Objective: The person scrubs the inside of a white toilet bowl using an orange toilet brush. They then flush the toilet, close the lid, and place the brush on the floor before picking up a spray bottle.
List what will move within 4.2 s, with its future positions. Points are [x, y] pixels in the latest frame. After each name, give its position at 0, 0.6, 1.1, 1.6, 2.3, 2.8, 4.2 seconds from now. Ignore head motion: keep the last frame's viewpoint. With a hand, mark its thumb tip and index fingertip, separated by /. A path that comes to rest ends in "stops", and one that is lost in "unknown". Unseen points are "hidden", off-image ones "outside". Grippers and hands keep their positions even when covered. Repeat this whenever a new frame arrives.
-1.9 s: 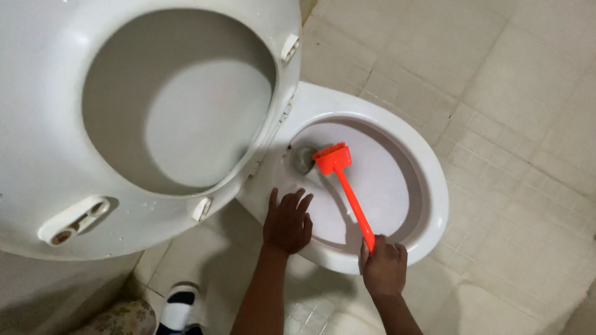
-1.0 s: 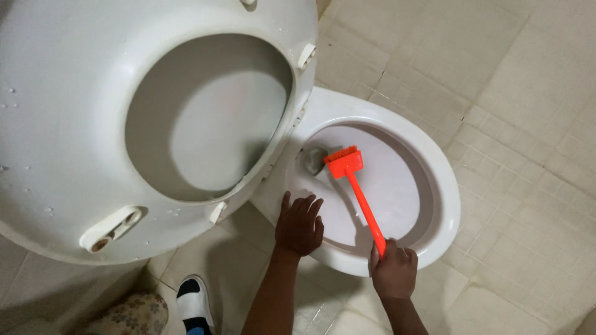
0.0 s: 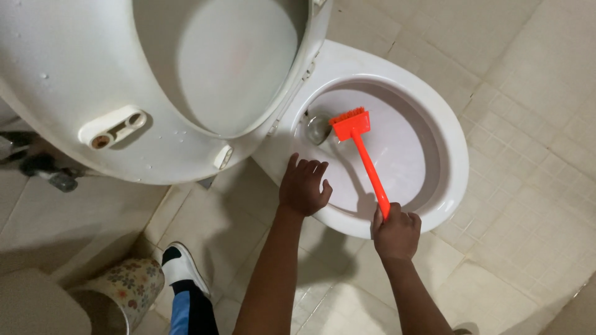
orange toilet brush: [368, 163] [368, 160] [367, 169] [421, 185] [410, 207] [406, 180] [365, 161]
left hand: [324, 182]/[325, 165] [340, 190]/[334, 174] [339, 190]/[335, 172] [336, 189]/[333, 169] [338, 189]/[335, 170] stops
right hand: [379, 208]/[388, 213] [379, 205]/[387, 210] [377, 209]/[386, 209] [431, 229]/[442, 201] [431, 256]/[438, 229] [419, 216]/[427, 193] [379, 184]/[380, 178]

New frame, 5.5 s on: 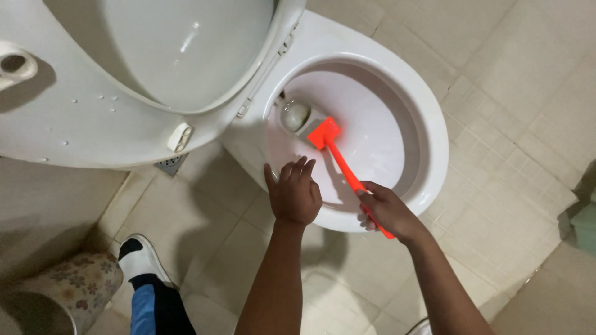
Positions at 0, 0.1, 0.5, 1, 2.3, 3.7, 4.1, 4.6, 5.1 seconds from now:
orange toilet brush: [347, 173] [356, 185] [358, 138] [402, 157] [390, 144] [346, 159] [344, 153] [349, 146] [366, 154]
right hand: [359, 191]/[352, 190] [369, 211]/[364, 217] [373, 177]/[383, 192] [417, 207]/[425, 222] [409, 193]/[416, 206] [360, 198]/[368, 209] [360, 192]/[363, 206] [355, 180]/[354, 198] [370, 198]/[369, 210]

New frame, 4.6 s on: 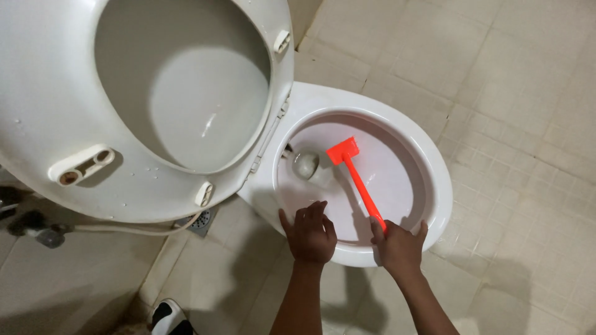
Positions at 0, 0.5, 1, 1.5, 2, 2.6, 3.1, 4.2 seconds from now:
orange toilet brush: [361, 187] [378, 192] [380, 214] [377, 212] [356, 210] [362, 229] [365, 201] [357, 155]
left hand: [323, 218]/[323, 204] [323, 216]/[323, 201] [323, 218]/[323, 203] [322, 218]/[322, 202] [321, 217]/[321, 202] [327, 215]/[320, 199] [340, 225]/[328, 199] [340, 223]/[338, 194]
right hand: [373, 219]/[376, 237] [390, 235]/[393, 247] [403, 253]/[409, 271] [397, 250]/[403, 266] [372, 239]/[382, 264] [379, 250]/[394, 279] [377, 217]/[393, 237] [380, 184]/[398, 193]

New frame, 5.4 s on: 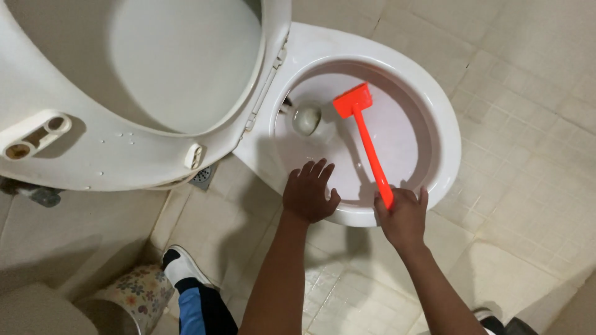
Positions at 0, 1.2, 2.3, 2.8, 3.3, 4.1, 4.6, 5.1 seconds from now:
orange toilet brush: [368, 145] [356, 144] [362, 141] [363, 144] [356, 143] [361, 159] [353, 158] [352, 154]
left hand: [333, 191]/[330, 165] [328, 190]/[324, 167] [326, 195]/[323, 173] [328, 195]/[325, 175] [323, 193]/[319, 172] [325, 198]/[321, 181] [327, 193]/[320, 176] [322, 190]/[318, 174]
right hand: [376, 196]/[382, 195] [371, 197]/[377, 196] [373, 199]/[378, 198] [373, 198]/[378, 198] [366, 193]/[372, 195] [366, 200]/[371, 200] [364, 199]/[373, 199] [362, 195]/[370, 196]

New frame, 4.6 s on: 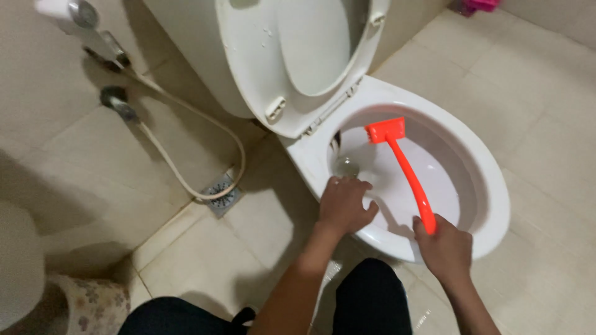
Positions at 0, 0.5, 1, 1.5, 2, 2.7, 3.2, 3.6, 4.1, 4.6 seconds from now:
orange toilet brush: [409, 173] [408, 169] [422, 178] [396, 197] [397, 189] [400, 191] [404, 194] [385, 173] [381, 163] [373, 166]
left hand: [374, 203]/[369, 187] [370, 198]/[367, 184] [371, 197]/[367, 182] [369, 195]/[366, 174] [370, 191]/[368, 173] [369, 191]/[366, 173] stops
right hand: [415, 219]/[422, 228] [414, 214]/[418, 224] [460, 221]/[474, 218] [434, 228]/[438, 236] [421, 216]/[428, 215] [426, 213]/[431, 222] [429, 216]/[433, 224] [402, 198]/[409, 212] [394, 190]/[405, 208] [377, 198]/[379, 211]

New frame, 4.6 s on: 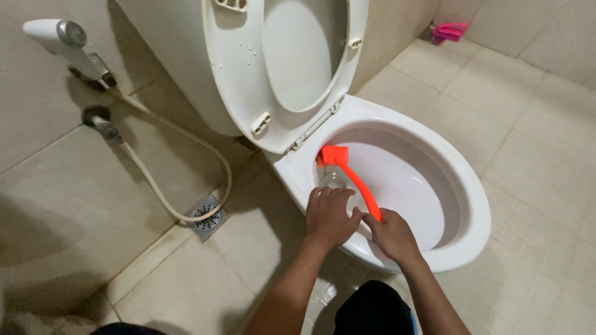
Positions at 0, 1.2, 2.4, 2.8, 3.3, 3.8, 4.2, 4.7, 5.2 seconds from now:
orange toilet brush: [359, 184] [366, 172] [392, 214] [388, 195] [393, 194] [391, 204] [381, 185] [389, 193] [382, 191]
left hand: [358, 209]/[352, 193] [327, 201]/[327, 186] [332, 195]/[330, 183] [336, 196]/[335, 184] [328, 182]/[324, 172] [334, 187]/[329, 180] [333, 183]/[332, 179] [332, 186]/[329, 180] [334, 181]/[331, 177]
right hand: [365, 215]/[368, 229] [364, 201]/[363, 225] [385, 238]/[394, 258] [380, 223]/[389, 242] [394, 223]/[407, 240] [395, 235]/[410, 251] [384, 216]/[398, 228] [397, 226]/[414, 237] [390, 218]/[405, 229]

